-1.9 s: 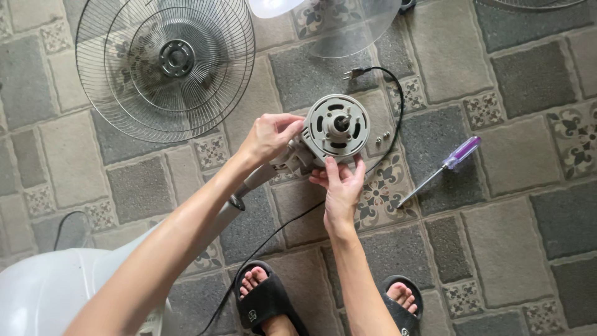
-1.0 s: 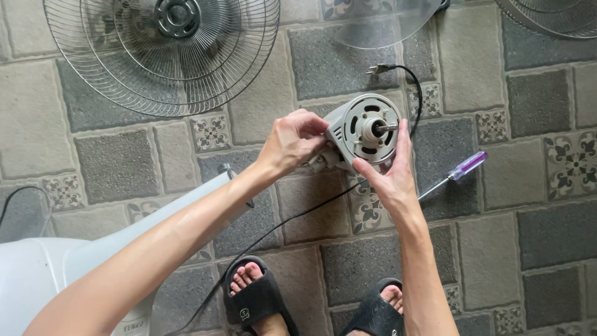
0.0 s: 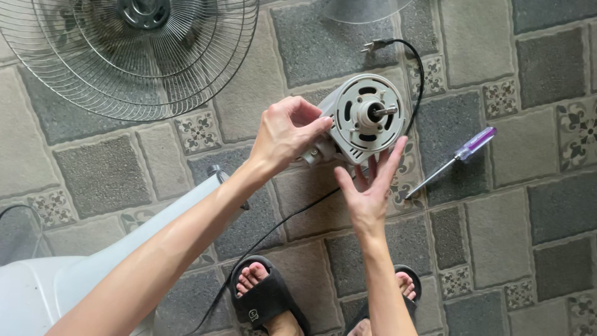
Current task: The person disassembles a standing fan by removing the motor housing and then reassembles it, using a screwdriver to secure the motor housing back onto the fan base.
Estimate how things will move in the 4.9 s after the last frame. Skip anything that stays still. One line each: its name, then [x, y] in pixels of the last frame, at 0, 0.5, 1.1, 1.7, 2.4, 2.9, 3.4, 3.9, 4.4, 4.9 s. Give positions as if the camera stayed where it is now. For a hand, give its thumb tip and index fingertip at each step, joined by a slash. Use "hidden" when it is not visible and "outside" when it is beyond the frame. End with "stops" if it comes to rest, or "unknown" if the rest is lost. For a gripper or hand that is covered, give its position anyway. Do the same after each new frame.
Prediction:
grey standing fan with round motor housing: [368, 115] [367, 116] [368, 113] [364, 110] [362, 116] [364, 114] [354, 112] stops
left hand: [327, 121]/[318, 118] [325, 121]/[320, 118] [325, 119]/[317, 115] [357, 160]/[319, 84] [339, 163]/[332, 96] [338, 162]/[331, 98] [328, 142]/[307, 99] [322, 128]/[311, 105] [352, 159]/[317, 85] [339, 154]/[331, 86]
right hand: [340, 169]/[405, 133] [336, 160]/[390, 128] [340, 150]/[383, 129] [339, 157]/[402, 136] [355, 150]/[395, 121] [353, 149]/[394, 123] [345, 150]/[377, 129] [337, 152]/[316, 163] [334, 162]/[323, 161] [374, 118]/[378, 112]

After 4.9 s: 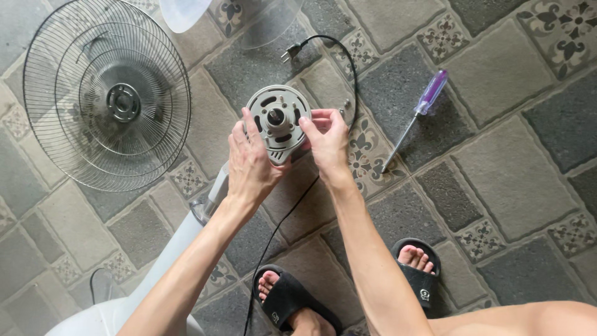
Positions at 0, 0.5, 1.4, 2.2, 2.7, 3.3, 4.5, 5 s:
grey standing fan with round motor housing: [278, 119] [277, 114] [277, 107] [273, 106] [261, 101] [273, 109] [275, 107] [277, 105]
left hand: [287, 159]/[238, 108] [291, 160]/[231, 112] [287, 151]/[233, 107] [283, 150]/[229, 110] [273, 144]/[215, 94] [290, 156]/[210, 118] [275, 152]/[235, 117] [280, 142]/[241, 118]
right hand: [301, 118]/[311, 112] [300, 121]/[311, 117] [301, 117]/[314, 112] [244, 64]/[267, 68] [257, 54]/[258, 55] [289, 76]/[282, 69] [281, 77]/[274, 68] [287, 86]/[298, 53]

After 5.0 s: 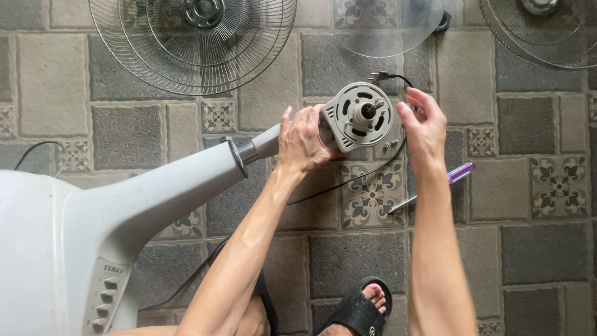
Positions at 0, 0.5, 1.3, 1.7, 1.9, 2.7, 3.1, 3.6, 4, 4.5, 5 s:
grey standing fan with round motor housing: [360, 115] [364, 111] [361, 115] [362, 118] [362, 120] [356, 123] [354, 127] [353, 122] [357, 132] [356, 127] [355, 122]
left hand: [338, 146]/[319, 104] [348, 145]/[320, 101] [326, 109]/[325, 106] [329, 108]/[328, 106] [337, 103]/[334, 99] [350, 121]/[330, 96] [351, 170]/[319, 109] [345, 167]/[318, 107] [351, 173]/[320, 116] [355, 172]/[312, 118] [352, 158]/[314, 127]
right hand: [393, 108]/[410, 89] [344, 142]/[392, 123] [359, 138]/[386, 99] [389, 107]/[383, 96] [386, 100]/[376, 92] [380, 106]/[378, 99] [377, 109]/[371, 98] [379, 106]/[378, 95] [384, 116]/[381, 109] [375, 101]/[373, 101] [375, 97]/[373, 96]

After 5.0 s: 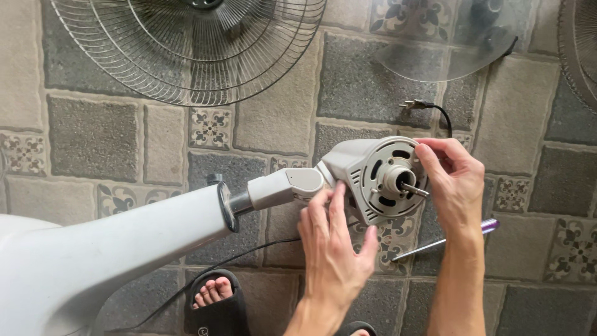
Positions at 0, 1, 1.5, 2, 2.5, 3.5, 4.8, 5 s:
left hand: [372, 228]/[334, 179] [358, 179]/[347, 168] [360, 185]/[347, 170] [357, 181]/[345, 170] [384, 231]/[348, 150] [354, 221]/[360, 154] [353, 208]/[369, 154] [364, 218]/[363, 150]
right hand: [419, 147]/[416, 140] [427, 150]/[425, 144] [427, 156]/[421, 145] [432, 156]/[423, 141] [425, 149]/[419, 137] [420, 187]/[438, 169] [394, 203]/[416, 184] [392, 198]/[422, 181]

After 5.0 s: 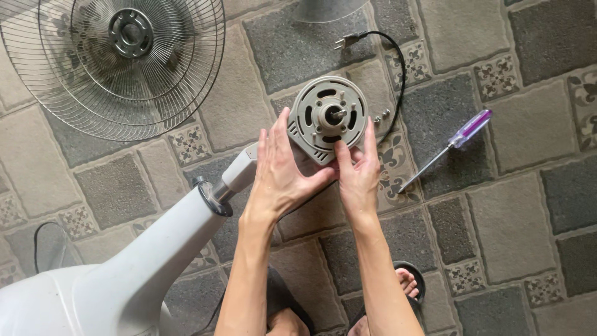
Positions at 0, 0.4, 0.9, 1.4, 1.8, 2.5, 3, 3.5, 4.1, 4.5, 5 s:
grey standing fan with round motor housing: [329, 115] [328, 118] [329, 119] [325, 123] [327, 122] [327, 134] [328, 131] [327, 133] [331, 125] stops
left hand: [324, 170]/[283, 111] [328, 167]/[282, 110] [343, 161]/[286, 98] [333, 163]/[301, 95] [319, 77]/[311, 80] [321, 93]/[316, 106] [322, 86]/[329, 92] [323, 91]/[330, 91] [330, 143]/[295, 95] [334, 162]/[289, 108] [332, 161]/[290, 106]
right hand: [338, 140]/[369, 113] [333, 152]/[362, 119] [365, 116]/[369, 95] [358, 117]/[356, 96] [365, 117]/[361, 98] [360, 131]/[357, 116] [352, 143]/[363, 128] [350, 146]/[358, 130] [376, 119]/[368, 101] [360, 87]/[338, 84] [361, 87]/[340, 82]

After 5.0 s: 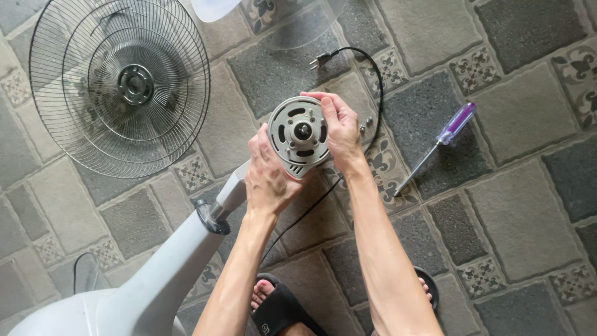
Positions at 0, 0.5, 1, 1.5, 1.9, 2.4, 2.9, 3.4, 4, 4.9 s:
left hand: [313, 168]/[261, 123] [309, 178]/[259, 129] [290, 178]/[252, 130] [293, 174]/[259, 132] [282, 173]/[259, 124] [275, 174]/[264, 128] [275, 172]/[263, 125] [274, 168]/[257, 124] [275, 170]/[263, 124] [287, 167]/[282, 131]

